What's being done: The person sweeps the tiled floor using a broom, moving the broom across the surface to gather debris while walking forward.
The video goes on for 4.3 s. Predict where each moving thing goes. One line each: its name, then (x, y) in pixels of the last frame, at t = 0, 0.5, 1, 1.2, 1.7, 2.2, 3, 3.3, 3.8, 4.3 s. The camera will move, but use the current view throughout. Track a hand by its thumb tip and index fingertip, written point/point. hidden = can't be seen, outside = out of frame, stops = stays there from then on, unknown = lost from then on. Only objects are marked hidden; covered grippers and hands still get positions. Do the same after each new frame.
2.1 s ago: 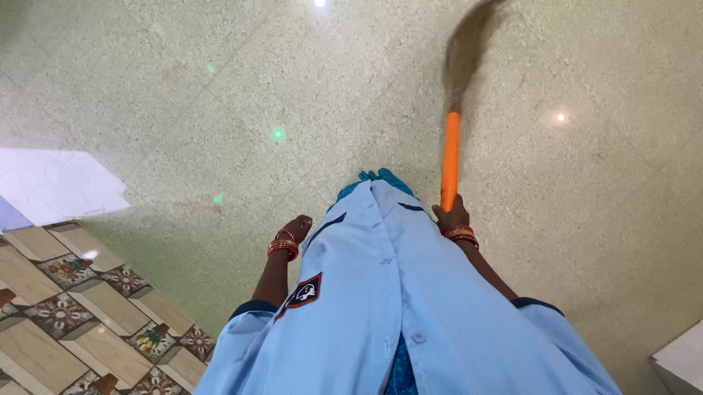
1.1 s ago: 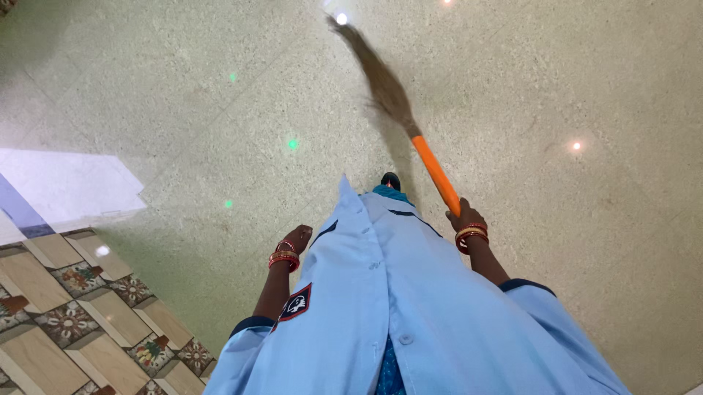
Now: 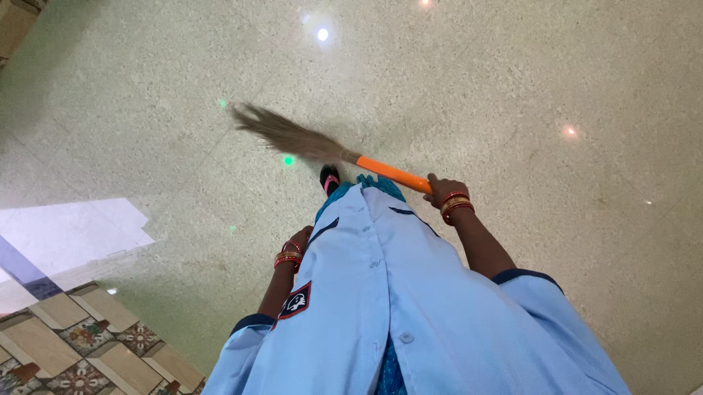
grass broom with orange handle: (357, 160) (452, 119) (411, 105) (349, 122) (372, 80) (477, 72) (382, 58) (436, 41) (501, 11) (377, 8)
left hand: (311, 231)/(317, 234) (294, 201)/(294, 200) (287, 174)/(288, 173) (280, 168)/(281, 168) (276, 182)/(266, 188) (300, 123)/(300, 125) (317, 102)/(319, 109) (312, 93)/(315, 97) (312, 51)/(311, 56) (304, 29)/(304, 35)
right hand: (426, 200)/(434, 185) (435, 183)/(441, 191) (406, 204)/(427, 196) (399, 186)/(404, 168) (409, 155)/(425, 135) (436, 137)/(437, 146) (435, 121)/(443, 103) (442, 129)/(462, 118) (438, 69)/(440, 79) (411, 73)/(416, 74)

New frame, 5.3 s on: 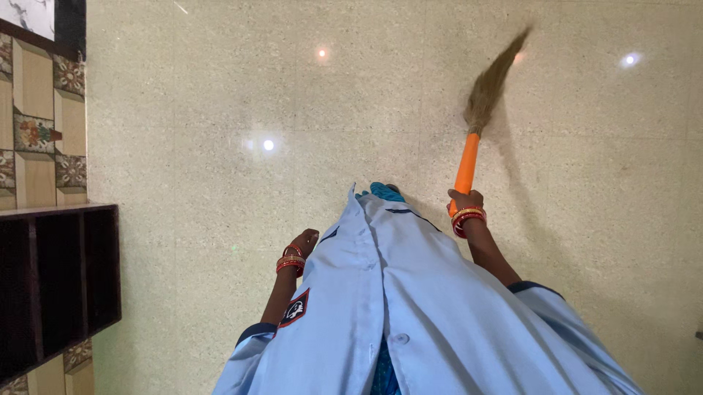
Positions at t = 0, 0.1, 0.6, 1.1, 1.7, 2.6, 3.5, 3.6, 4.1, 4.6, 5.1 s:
grass broom with orange handle: (473, 134) (474, 124) (371, 155) (390, 95) (451, 62) (365, 52) (383, 15) (361, 21) outside outside outside
left hand: (321, 230)/(321, 228) (322, 231)/(322, 230) (328, 210)/(329, 205) (316, 209)/(319, 205) (305, 171)/(304, 173) (283, 164)/(285, 167) (309, 97)/(307, 101) (308, 96)/(307, 96) (302, 86)/(306, 89) (296, 54)/(296, 59) (279, 38)/(279, 43)
right hand: (449, 191)/(456, 196) (449, 192)/(456, 196) (436, 198)/(439, 186) (438, 167)/(449, 147) (425, 152)/(434, 159) (408, 128)/(419, 103) (421, 98)/(436, 84) (417, 82)/(424, 68) (427, 42)/(437, 31) (412, 33)/(416, 41) (384, 49)/(386, 35)

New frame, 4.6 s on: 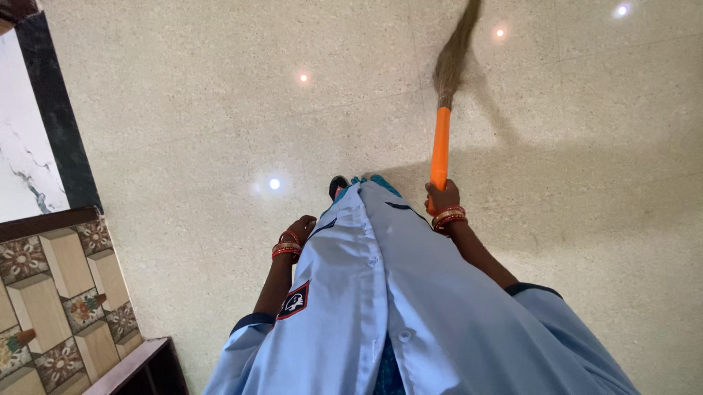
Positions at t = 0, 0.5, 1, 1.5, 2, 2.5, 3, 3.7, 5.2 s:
grass broom with orange handle: (444, 108) (337, 140) (363, 84) (478, 74) (421, 130) (505, 154) (464, 135) (522, 92) (490, 155)
left hand: (318, 218)/(317, 215) (298, 204)/(297, 201) (284, 205)/(284, 205) (307, 178)/(307, 177) (335, 147)/(334, 147) (355, 135)/(360, 132) (369, 117)/(365, 119) (370, 72)/(365, 74) (400, 89)/(397, 89)
right hand: (428, 185)/(432, 186) (400, 191)/(398, 173) (402, 161)/(412, 140) (437, 140)/(439, 147) (443, 205)/(461, 194) (480, 237)/(490, 244) (447, 232)/(456, 231) (468, 163)/(479, 173) (434, 238)/(452, 244)

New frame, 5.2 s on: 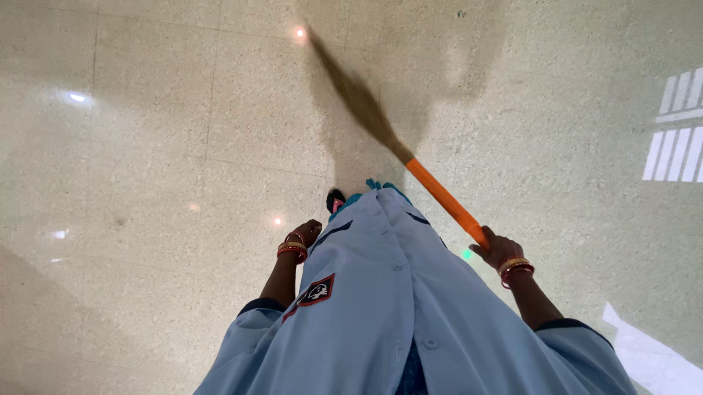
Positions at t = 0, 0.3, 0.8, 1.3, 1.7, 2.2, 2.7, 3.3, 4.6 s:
grass broom with orange handle: (409, 161) (425, 217) (435, 138) (459, 145) (409, 248) (377, 161) (434, 173) (430, 166) (483, 136)
left hand: (322, 225)/(321, 223) (338, 217)/(338, 215) (328, 223)/(327, 220) (302, 201)/(301, 200) (304, 161)/(307, 160) (277, 175)/(279, 174) (285, 173)/(286, 172) (310, 164)/(310, 162) (349, 157)/(351, 157)
right hand: (469, 246)/(482, 228) (512, 269)/(518, 261) (481, 214)/(495, 204) (424, 247)/(435, 247) (390, 261)/(402, 263) (384, 244)/(395, 242) (388, 257)/(397, 259) (407, 247)/(416, 248) (449, 208)/(464, 209)

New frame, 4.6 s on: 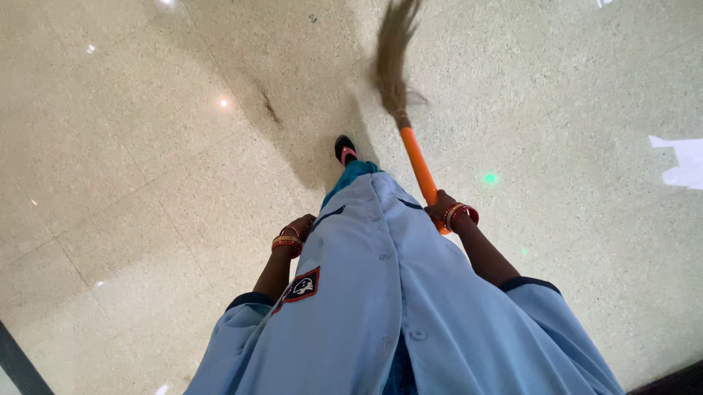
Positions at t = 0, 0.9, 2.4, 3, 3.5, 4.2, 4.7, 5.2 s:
grass broom with orange handle: (405, 128) (451, 112) (469, 26) outside outside outside outside outside
left hand: (311, 226)/(314, 222) (301, 160)/(299, 162) (323, 121)/(321, 123) (337, 96)/(343, 100) (340, 81)/(338, 88) (309, 44)/(308, 50) (308, 21)/(309, 28) outside/(324, 1)
right hand: (421, 207)/(436, 197) (431, 175)/(436, 182) (448, 106)/(457, 109) (455, 63)/(454, 51) (464, 50)/(475, 36) outside outside outside

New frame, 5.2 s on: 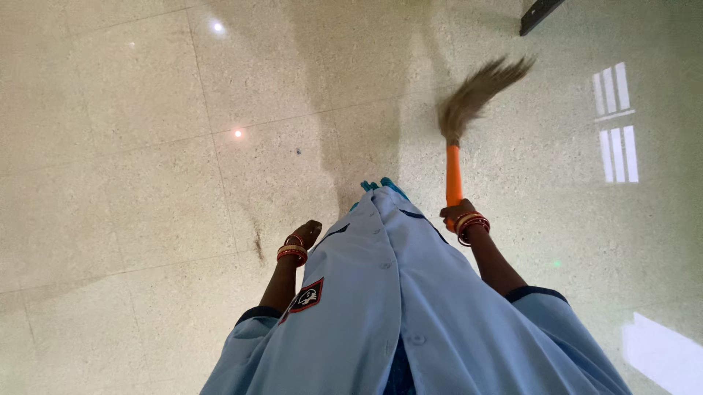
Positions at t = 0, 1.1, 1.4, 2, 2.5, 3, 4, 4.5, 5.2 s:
grass broom with orange handle: (453, 145) (472, 103) (454, 83) (377, 66) (469, 15) (419, 17) outside (328, 20) outside
left hand: (322, 226)/(321, 223) (350, 209)/(351, 206) (344, 180)/(342, 180) (336, 145)/(334, 147) (337, 135)/(334, 137) (361, 122)/(358, 126) (371, 125)/(368, 126) (332, 96)/(330, 102) (318, 103)/(319, 109)
right hand: (438, 212)/(448, 211) (464, 182)/(472, 175) (454, 162)/(462, 155) (449, 136)/(453, 108) (452, 89)/(458, 80) (460, 88)/(466, 73) (465, 53)/(471, 44) (419, 31)/(416, 23) outside

